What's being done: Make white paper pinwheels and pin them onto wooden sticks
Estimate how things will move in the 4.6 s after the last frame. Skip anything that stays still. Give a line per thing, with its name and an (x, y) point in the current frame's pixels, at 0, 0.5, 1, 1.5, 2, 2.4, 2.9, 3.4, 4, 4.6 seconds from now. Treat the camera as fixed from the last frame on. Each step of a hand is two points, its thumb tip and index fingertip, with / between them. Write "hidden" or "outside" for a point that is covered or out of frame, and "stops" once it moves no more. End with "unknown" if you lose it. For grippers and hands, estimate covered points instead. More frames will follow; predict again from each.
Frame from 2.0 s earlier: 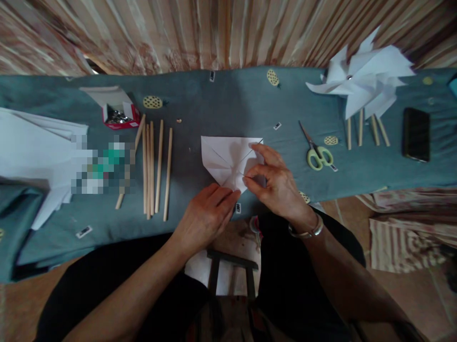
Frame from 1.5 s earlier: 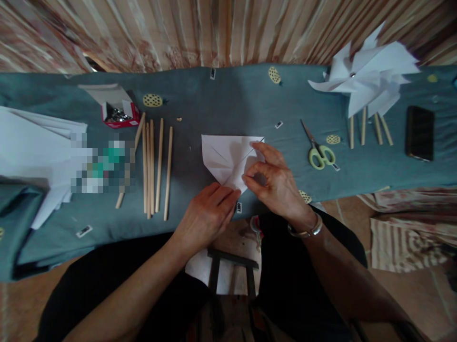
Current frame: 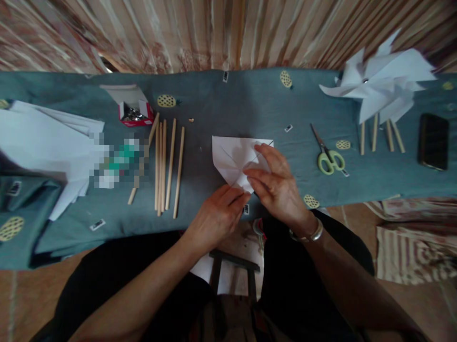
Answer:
white paper pinwheel: (241, 165) (241, 166) (242, 166) (246, 163) (238, 166) (236, 167) (240, 171) stops
left hand: (244, 204)/(251, 199) (243, 205)/(250, 200) (245, 203)/(247, 198) (234, 196)/(239, 191) (211, 175)/(227, 165) (245, 200)/(241, 196) (242, 202)/(240, 201) (243, 206)/(241, 207) (242, 207)/(240, 207) (244, 206)/(246, 200)
right hand: (250, 178)/(242, 175) (245, 184)/(234, 173) (259, 175)/(242, 170) (268, 148)/(260, 133) (268, 164)/(265, 153) (265, 169)/(263, 159) (265, 194)/(259, 179) (254, 190)/(256, 185) (246, 182)/(246, 182) (244, 181)/(245, 183)

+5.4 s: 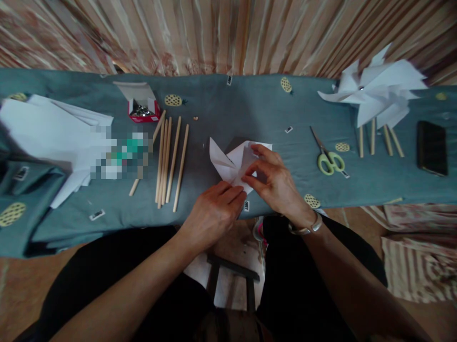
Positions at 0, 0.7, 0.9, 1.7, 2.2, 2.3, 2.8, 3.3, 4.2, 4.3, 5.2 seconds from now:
left hand: (244, 202)/(244, 199) (244, 202)/(243, 199) (243, 202)/(243, 198) (244, 203)/(243, 200) (244, 201)/(242, 201) (244, 201)/(242, 201) (244, 202)/(243, 200) (243, 202)/(241, 200) (238, 198)/(236, 197) (234, 195)/(234, 193) (219, 176)/(227, 169)
right hand: (244, 178)/(245, 178) (247, 175)/(238, 174) (246, 177)/(237, 176) (246, 188)/(233, 173) (244, 183)/(234, 177) (245, 182)/(235, 177) (245, 189)/(231, 172) (249, 190)/(234, 171) (272, 157)/(265, 137) (273, 157)/(267, 140) (278, 167)/(272, 156)

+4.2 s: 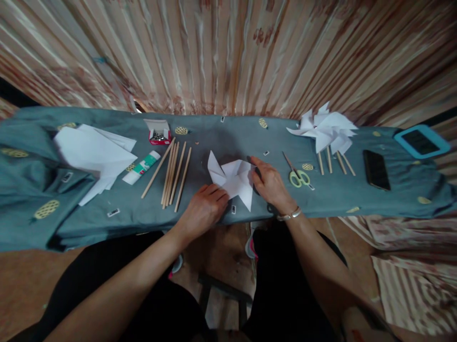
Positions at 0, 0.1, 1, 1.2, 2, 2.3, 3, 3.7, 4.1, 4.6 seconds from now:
left hand: (227, 202)/(226, 202) (224, 200)/(224, 199) (213, 185)/(219, 180) (209, 184)/(219, 178) (233, 213)/(235, 208) (234, 212)/(234, 209) (232, 211)/(230, 212) stops
right hand: (254, 172)/(248, 158) (254, 172)/(250, 160) (258, 180)/(254, 172) (257, 185)/(253, 179) (256, 196)/(254, 187) (258, 197)/(256, 188) (263, 209)/(250, 201) (252, 204)/(248, 204) (253, 203)/(250, 202) (244, 193)/(240, 194)

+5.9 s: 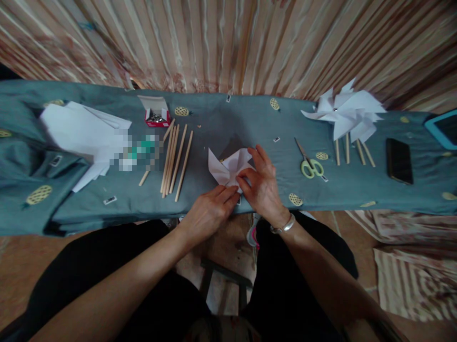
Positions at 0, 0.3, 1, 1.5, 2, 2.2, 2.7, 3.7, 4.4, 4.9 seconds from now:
left hand: (233, 202)/(239, 196) (233, 202)/(239, 196) (234, 202)/(239, 198) (233, 202)/(238, 198) (233, 203)/(238, 200) (234, 203)/(238, 200) (234, 203)/(237, 201) (234, 204)/(236, 202) (231, 176)/(234, 176) (230, 150)/(234, 153)
right hand: (240, 176)/(238, 182) (240, 176)/(238, 181) (240, 176)/(234, 178) (239, 177)/(233, 179) (239, 177)/(234, 180) (239, 177)/(234, 182) (238, 177)/(233, 181) (239, 185)/(226, 178) (236, 181)/(230, 177) (236, 181)/(229, 178)

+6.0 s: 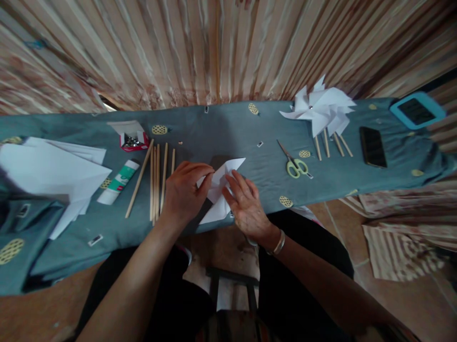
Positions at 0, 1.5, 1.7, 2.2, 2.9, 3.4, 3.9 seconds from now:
white paper pinwheel: (219, 189) (217, 186) (215, 185) (215, 181) (229, 187) stops
left hand: (211, 173)/(215, 175) (223, 192)/(219, 185) (224, 192)/(220, 184) (220, 188)/(215, 180) (229, 191)/(223, 183) stops
right hand: (230, 202)/(221, 192) (234, 200)/(218, 187) (235, 201)/(221, 183) (249, 182)/(255, 156) (237, 187)/(238, 166) (235, 190)/(238, 168) (233, 192)/(237, 172)

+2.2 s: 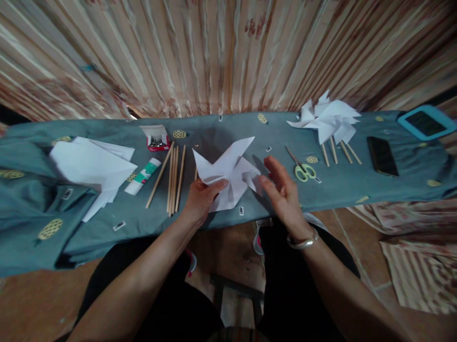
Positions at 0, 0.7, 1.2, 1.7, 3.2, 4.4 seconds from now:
white paper pinwheel: (228, 177) (240, 183) (240, 183) (242, 184) (240, 181) (240, 182)
left hand: (233, 182)/(228, 177) (240, 186)/(235, 180) (241, 186)/(236, 180) (241, 187)/(237, 181) (240, 182)/(233, 177) (240, 183)/(235, 177)
right hand: (259, 179)/(265, 157) (249, 181)/(249, 165) (246, 184)/(249, 166) (244, 186)/(248, 170) (242, 182)/(247, 172) (239, 181)/(246, 174)

